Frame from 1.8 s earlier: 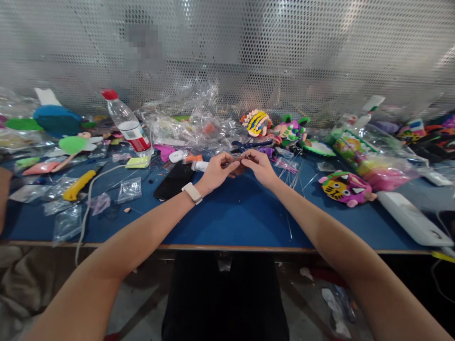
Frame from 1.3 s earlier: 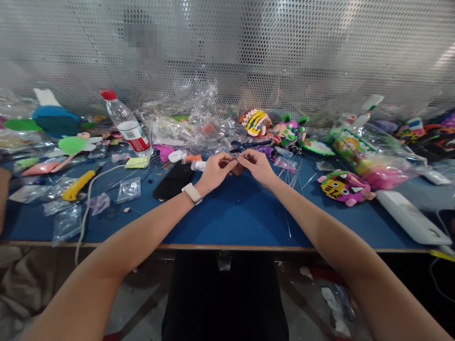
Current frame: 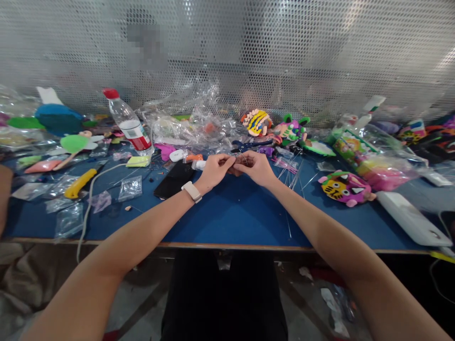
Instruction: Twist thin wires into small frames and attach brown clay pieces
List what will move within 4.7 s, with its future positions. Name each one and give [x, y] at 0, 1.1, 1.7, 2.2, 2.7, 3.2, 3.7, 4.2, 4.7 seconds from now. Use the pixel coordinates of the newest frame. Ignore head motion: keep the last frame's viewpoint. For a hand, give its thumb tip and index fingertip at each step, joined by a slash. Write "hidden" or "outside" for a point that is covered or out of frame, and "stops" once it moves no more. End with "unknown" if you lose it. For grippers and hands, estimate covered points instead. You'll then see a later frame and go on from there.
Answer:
right hand: [232, 165]/[237, 161] [242, 152]/[238, 158] [238, 155]/[239, 160] [237, 157]/[237, 161] [238, 157]/[237, 157] [237, 158]/[236, 159] [238, 156]/[236, 158] stops

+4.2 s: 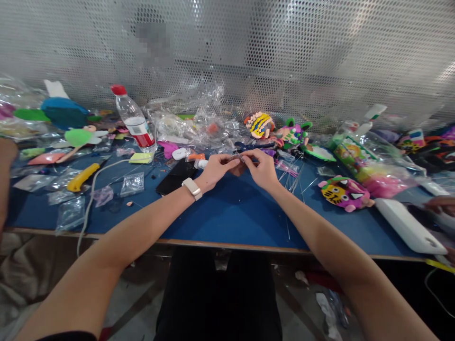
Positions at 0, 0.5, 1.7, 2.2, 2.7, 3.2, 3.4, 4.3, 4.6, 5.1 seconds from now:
brown clay disc: [237, 170] [238, 170] [239, 166] [240, 172] [239, 187] stops
left hand: [242, 159]/[239, 165] [243, 161]/[237, 170] [240, 155]/[237, 164] [242, 158]/[237, 169] [227, 161]/[227, 158] [234, 158]/[236, 156] [235, 157]/[239, 154] [239, 158]/[240, 156] [241, 163]/[242, 154] [230, 152]/[233, 151]
right hand: [242, 156]/[239, 157] [242, 156]/[240, 157] [243, 154]/[239, 155] [240, 156]/[239, 160] [237, 164]/[243, 172] [243, 157]/[238, 157] [243, 156]/[240, 156] [234, 165]/[234, 161] [233, 166]/[233, 165] [256, 145]/[254, 144]

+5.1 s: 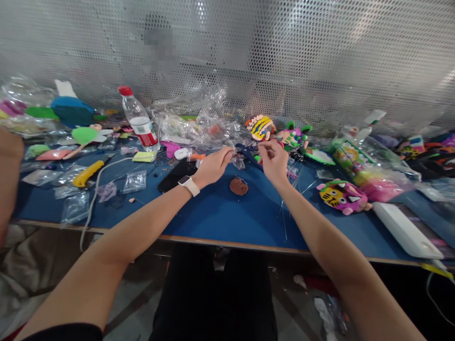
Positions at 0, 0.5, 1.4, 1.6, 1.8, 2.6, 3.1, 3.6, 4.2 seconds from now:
left hand: [231, 153]/[234, 152] [236, 156]/[240, 155] [228, 160]/[233, 153] [228, 162]/[233, 156] [239, 164]/[242, 156] [239, 159]/[238, 167] [237, 159]/[237, 163] [241, 161]/[242, 168] [244, 161]/[242, 164]
right hand: [257, 146]/[255, 145] [238, 162]/[240, 160] [257, 144]/[256, 149] [244, 155]/[243, 155] [241, 160]/[239, 161] [237, 162]/[239, 162] [240, 161]/[234, 160] [242, 163]/[238, 157] [240, 163]/[239, 160]

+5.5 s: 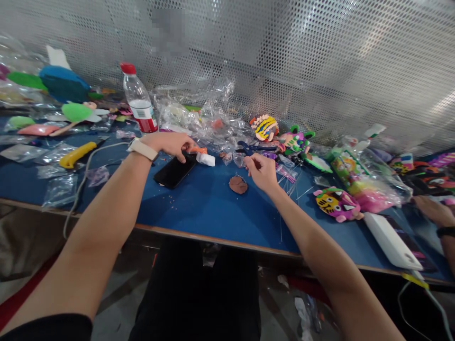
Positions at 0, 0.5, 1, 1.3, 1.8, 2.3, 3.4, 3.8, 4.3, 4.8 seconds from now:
brown clay disc: [238, 185] [238, 185] [238, 185] [238, 185] [238, 185] [238, 185] [240, 184] [241, 193] [239, 171] [242, 169]
left hand: [186, 161]/[186, 153] [183, 161]/[181, 155] [183, 162]/[183, 155] [184, 159]/[182, 155] [193, 167]/[183, 156] [198, 169]/[195, 152] [237, 174]/[232, 173] [246, 187]/[245, 180] [241, 162]/[240, 160] [243, 160]/[240, 157]
right hand: [245, 156]/[248, 170] [244, 157]/[247, 171] [243, 158]/[247, 172] [242, 159]/[246, 172] [241, 159]/[245, 171] [237, 161]/[238, 164] [246, 160]/[242, 157] [250, 151]/[244, 148] [243, 157]/[242, 155] [244, 157]/[237, 152]

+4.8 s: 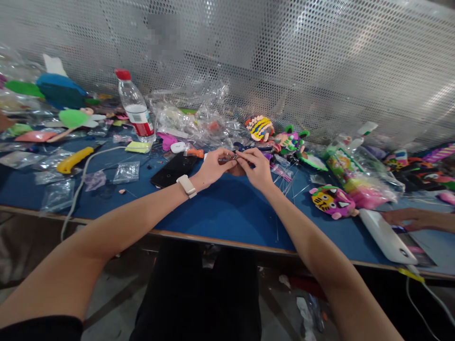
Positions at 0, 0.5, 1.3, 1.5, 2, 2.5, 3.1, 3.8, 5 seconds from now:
left hand: [238, 161]/[236, 158] [238, 157]/[235, 158] [241, 158]/[238, 159] [241, 158]/[239, 161] [240, 157]/[237, 165] [237, 151]/[233, 161] [239, 156]/[236, 161] [241, 162]/[235, 166] [242, 160]/[239, 166]
right hand: [239, 158]/[232, 153] [237, 159]/[233, 154] [241, 158]/[233, 152] [238, 159]/[233, 155] [241, 157]/[232, 158] [236, 161]/[235, 153] [233, 164]/[231, 156] [240, 156]/[238, 157] [238, 157]/[239, 159]

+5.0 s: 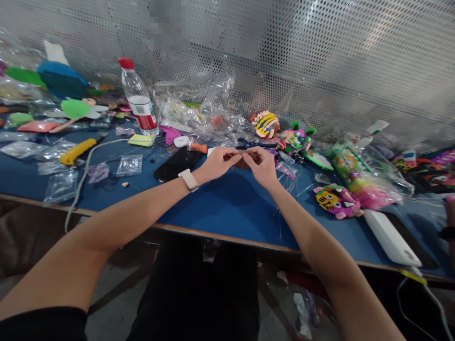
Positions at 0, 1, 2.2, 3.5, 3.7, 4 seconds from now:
left hand: [246, 155]/[243, 162] [248, 159]/[241, 165] [244, 156]/[240, 163] [247, 159]/[236, 168] stops

